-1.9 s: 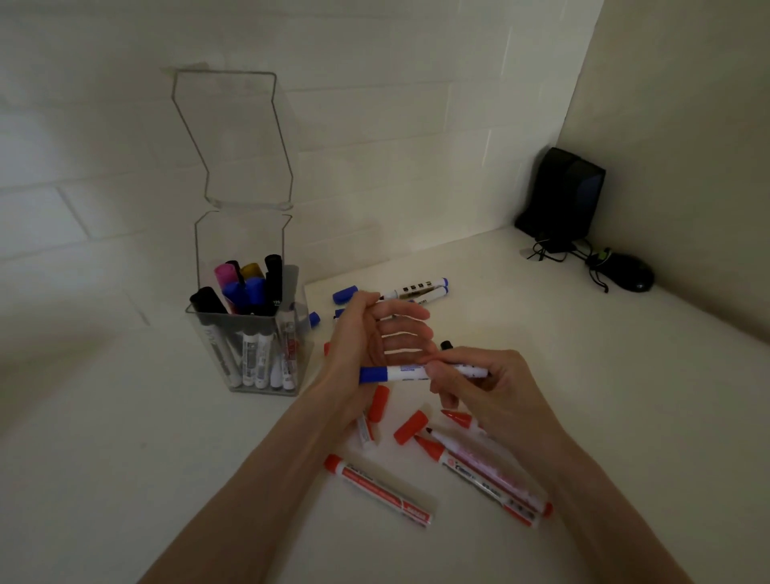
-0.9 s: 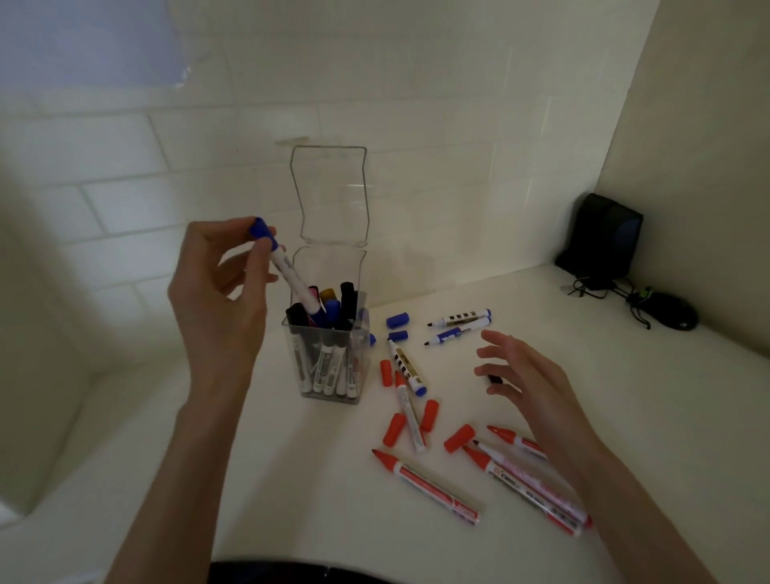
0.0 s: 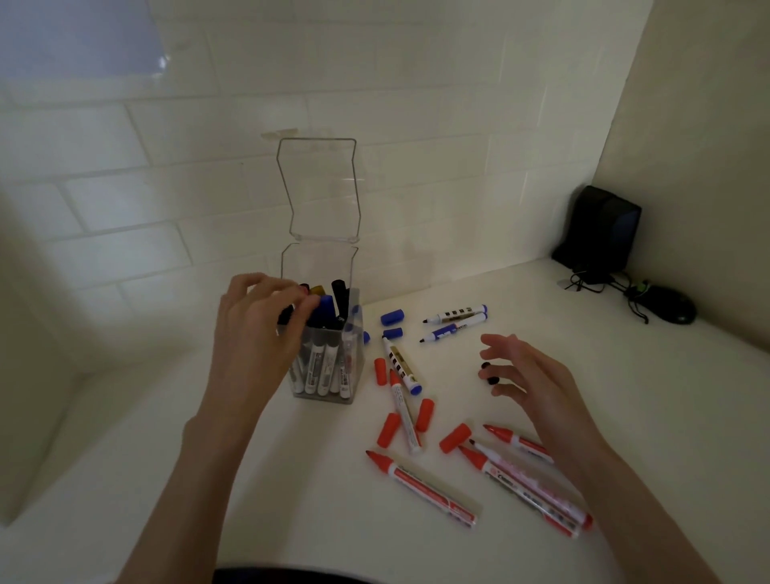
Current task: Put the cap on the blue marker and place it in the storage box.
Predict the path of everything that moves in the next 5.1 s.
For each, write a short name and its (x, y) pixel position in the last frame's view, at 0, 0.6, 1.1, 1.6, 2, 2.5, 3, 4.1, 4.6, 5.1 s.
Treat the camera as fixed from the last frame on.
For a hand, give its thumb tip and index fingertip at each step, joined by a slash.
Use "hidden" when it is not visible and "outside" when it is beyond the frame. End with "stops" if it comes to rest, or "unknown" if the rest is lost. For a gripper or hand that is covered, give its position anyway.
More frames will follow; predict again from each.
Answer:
clear plastic storage box with hinged lid: (325, 352) (328, 350) (325, 347) (328, 346) (308, 348) stops
slim blue and white marker: (454, 329) (454, 329) (454, 329) (454, 329) (449, 329) (482, 325) (527, 319) (485, 328) (458, 341) (448, 346)
slim blue marker cap: (392, 334) (392, 334) (392, 334) (392, 334) (392, 334) hidden hidden (427, 338) (402, 357) (408, 363)
left hand: (307, 306)/(305, 303) (309, 310)/(289, 338) (349, 340)/(303, 302) (350, 341)/(275, 253) (359, 335)/(263, 281) (392, 336)/(406, 326) (398, 319)/(400, 316) (430, 345)/(431, 332) (395, 297)/(443, 309) (404, 302)/(445, 320)
right hand: (513, 337)/(483, 340) (515, 336)/(485, 341) (522, 334)/(495, 342) (504, 342)/(496, 332) (458, 336)/(444, 313) (478, 326)/(473, 322) (496, 320)/(492, 315) (477, 340)/(457, 323) (452, 351)/(431, 336) (449, 354)/(428, 342)

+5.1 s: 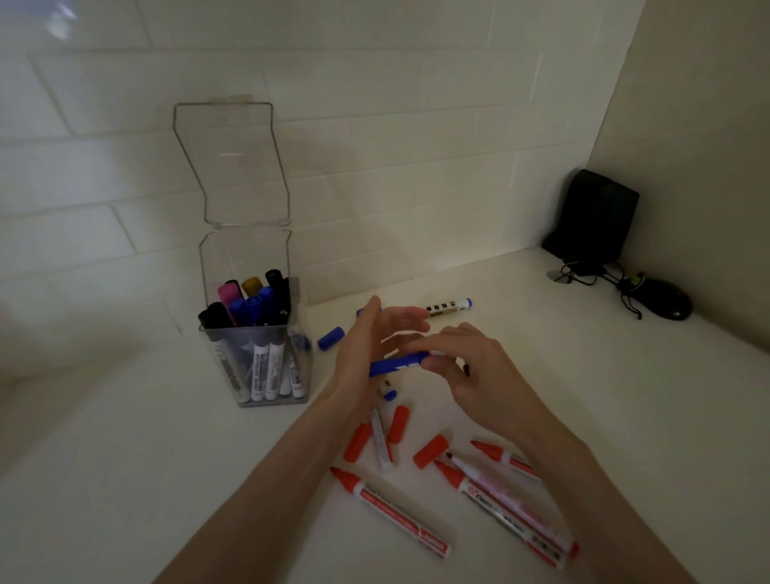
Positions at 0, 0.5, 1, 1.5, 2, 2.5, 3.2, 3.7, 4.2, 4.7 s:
slim blue and white marker: (416, 359) (304, 268) (227, 296) (243, 317) hidden hidden hidden hidden hidden hidden
slim blue marker cap: (381, 366) (238, 232) (199, 246) (229, 267) hidden hidden hidden hidden hidden hidden
blue marker with gold label: (442, 308) (442, 308) (442, 308) (442, 308) (442, 308) (442, 308) (478, 311) (463, 331) (450, 342) (443, 345)
blue marker cap: (368, 312) (368, 312) (368, 312) (368, 312) (368, 312) (368, 312) (404, 308) (398, 332) (404, 343) (401, 339)
left hand: (377, 298)/(423, 319) (264, 255)/(258, 221) (212, 268)/(180, 231) (236, 294)/(226, 254) (201, 314)/(208, 307) (365, 333)/(388, 309) (409, 314)/(408, 301) (401, 341)/(405, 324) (405, 351)/(411, 333) (405, 346)/(413, 334)
right hand: (426, 357)/(403, 344) (394, 345)/(397, 294) (405, 341)/(404, 305) (406, 341)/(402, 310) (410, 338)/(402, 312) (461, 333)/(461, 303) (486, 314)/(480, 310) (482, 333)/(465, 319) (458, 346)/(447, 329) (451, 349)/(436, 331)

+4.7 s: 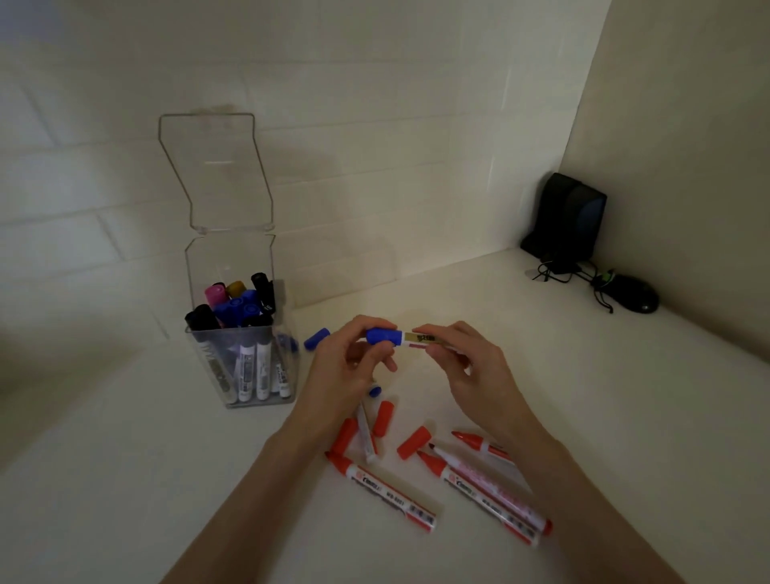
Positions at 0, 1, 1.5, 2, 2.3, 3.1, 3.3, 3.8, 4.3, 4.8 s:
blue marker with gold label: (423, 341) (185, 302) hidden hidden hidden hidden hidden hidden hidden hidden
blue marker cap: (384, 337) (167, 257) (217, 293) hidden hidden hidden hidden hidden hidden hidden
blue marker with gold label: (372, 388) (372, 388) (372, 388) (372, 388) (361, 371) (438, 326) (460, 319) (468, 306) (455, 317) (436, 324)
blue marker cap: (316, 340) (316, 340) (316, 340) hidden hidden hidden (351, 327) (394, 318) stops
left hand: (388, 343)/(394, 332) (191, 269)/(175, 234) (214, 314)/(217, 309) (331, 358)/(354, 321) (318, 347)/(327, 337) (331, 344)/(333, 328) (337, 326)/(332, 329) (400, 323)/(396, 312) (401, 328)/(402, 314) (398, 317)/(406, 314)
right hand: (431, 345)/(417, 329) (387, 342)/(398, 294) (397, 338)/(406, 295) (465, 334)/(456, 312) (390, 379)/(363, 362) (454, 335)/(461, 334) (477, 328)/(483, 326) (496, 314)/(480, 302) (488, 320)/(469, 308) (460, 322)/(446, 321)

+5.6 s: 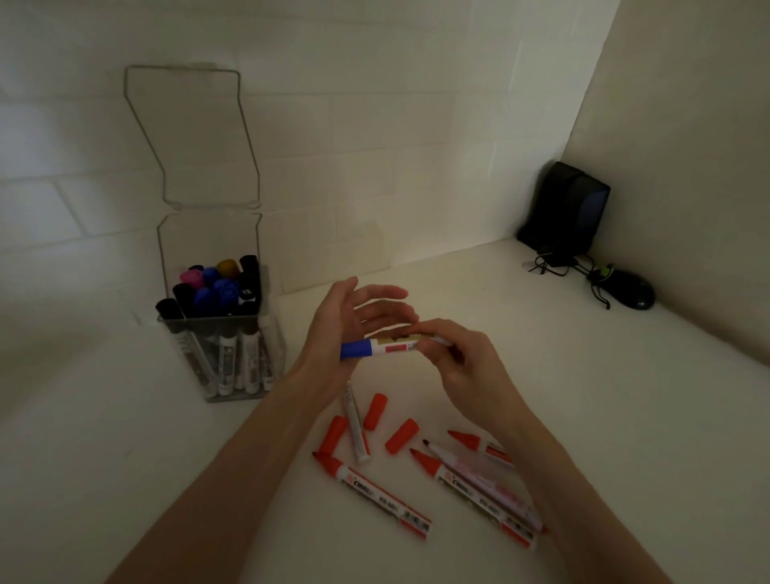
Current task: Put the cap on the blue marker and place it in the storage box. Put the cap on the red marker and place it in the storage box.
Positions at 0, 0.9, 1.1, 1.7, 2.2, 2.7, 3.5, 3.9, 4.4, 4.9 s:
clear plastic storage box with hinged lid: (220, 343) (220, 343) (220, 343) (220, 343) (220, 343) (246, 336) (343, 319) stops
blue marker with gold label: (398, 346) (136, 227) (152, 242) (150, 276) hidden hidden hidden hidden hidden hidden
blue marker cap: (356, 349) (71, 175) (111, 197) (131, 220) (202, 277) hidden hidden hidden hidden hidden
black marker cap: (473, 357) (473, 357) (473, 357) (473, 357) (473, 357) (473, 357) (473, 358) (449, 343) (415, 329) (400, 350)
white marker with pink-red print: (484, 484) (484, 484) (484, 484) (484, 484) (484, 484) (484, 484) (484, 484) (484, 484) (484, 484) (505, 417)
left hand: (360, 281)/(406, 299) (86, 180)/(55, 138) (122, 201)/(101, 163) (136, 223)/(136, 187) (176, 288)/(186, 288) (239, 302)/(209, 256) (332, 304)/(314, 251) (441, 369)/(440, 343) (416, 329)/(420, 325) (400, 355)/(405, 337)
right hand: (425, 337)/(408, 330) (417, 319)/(406, 300) (416, 321)/(404, 301) (421, 321)/(409, 304) (425, 317)/(413, 302) (467, 319)/(457, 310) (474, 364)/(469, 348) (457, 351)/(459, 339) (471, 389)/(472, 385) (497, 421)/(510, 424)

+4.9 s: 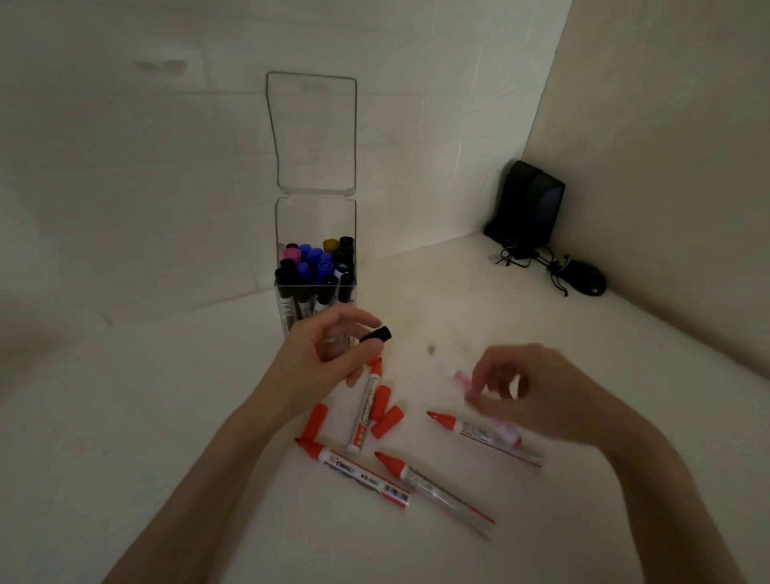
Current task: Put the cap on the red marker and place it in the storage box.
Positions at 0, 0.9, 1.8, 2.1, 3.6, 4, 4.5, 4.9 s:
black marker cap: (377, 336) (376, 340) (379, 347) (376, 345) (353, 292) (195, 175) (265, 189) (310, 240)
white marker with pink-red print: (474, 394) (453, 336) (429, 347) (422, 345) (402, 316) (273, 226) (296, 247) (306, 295)
left hand: (376, 341)/(381, 325) (379, 352)/(380, 334) (378, 357)/(383, 337) (374, 351)/(380, 333) (358, 311)/(360, 295) (241, 190)/(208, 152) (283, 203)/(278, 167) (313, 252)/(329, 224)
right hand: (466, 397)/(478, 399) (460, 337)/(448, 327) (436, 346)/(422, 335) (430, 343)/(417, 331) (409, 315)/(394, 303) (418, 296)/(394, 278) (441, 295)/(414, 288) (441, 295)/(411, 292)

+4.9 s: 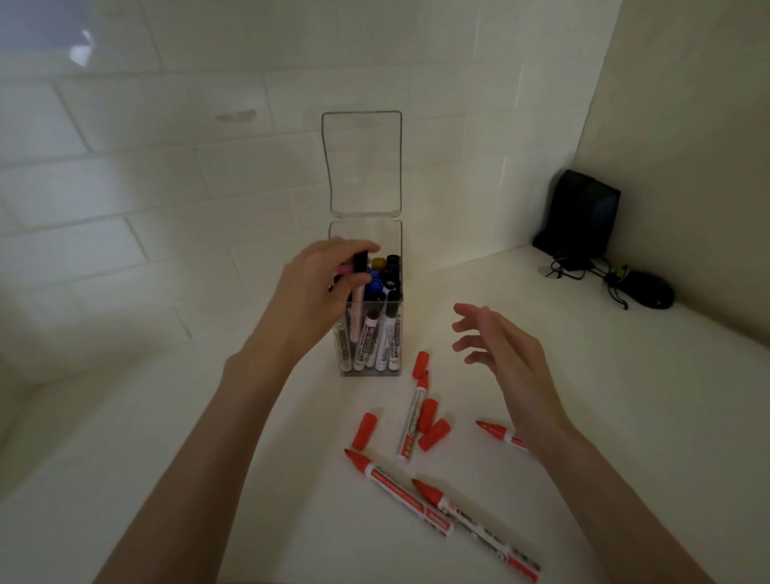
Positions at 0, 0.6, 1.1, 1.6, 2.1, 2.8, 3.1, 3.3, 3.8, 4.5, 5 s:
white marker with pink-red print: (356, 311) (354, 329) (354, 329) (354, 329) (354, 329) (354, 329) (354, 329) (354, 329) (354, 329) (354, 329) hidden
red and white marker: (510, 437) (510, 437) (544, 451) (537, 349) (490, 370) (452, 370) (409, 323) (338, 246) (349, 265) (355, 300) hidden
red marker cap: (434, 435) (434, 435) (434, 435) (443, 376) (413, 364) (401, 360) (363, 298) (293, 209) (334, 221) (351, 275) hidden
red marker cap: (426, 415) (426, 415) (426, 415) (426, 415) (426, 415) (426, 415) (426, 415) (426, 415) (426, 415) (426, 415) (494, 448)
left hand: (362, 271)/(377, 245) (364, 374)/(377, 366) (445, 404)/(413, 390) (445, 383)/(446, 372) (415, 374)/(418, 354) (408, 361)/(414, 351) (370, 307)/(374, 289) (304, 219)/(288, 184) (335, 231)/(334, 195) (342, 258)/(349, 247) (349, 286)/(357, 270)
right hand: (486, 311)/(456, 307) (457, 377)/(445, 367) (506, 454)/(515, 433) (515, 340)/(505, 351) (475, 375)/(459, 361) (437, 370)/(426, 358) (459, 362)/(447, 337) (464, 357)/(454, 350) (466, 377)/(487, 392) (475, 405)/(487, 404) (492, 459)/(488, 440)

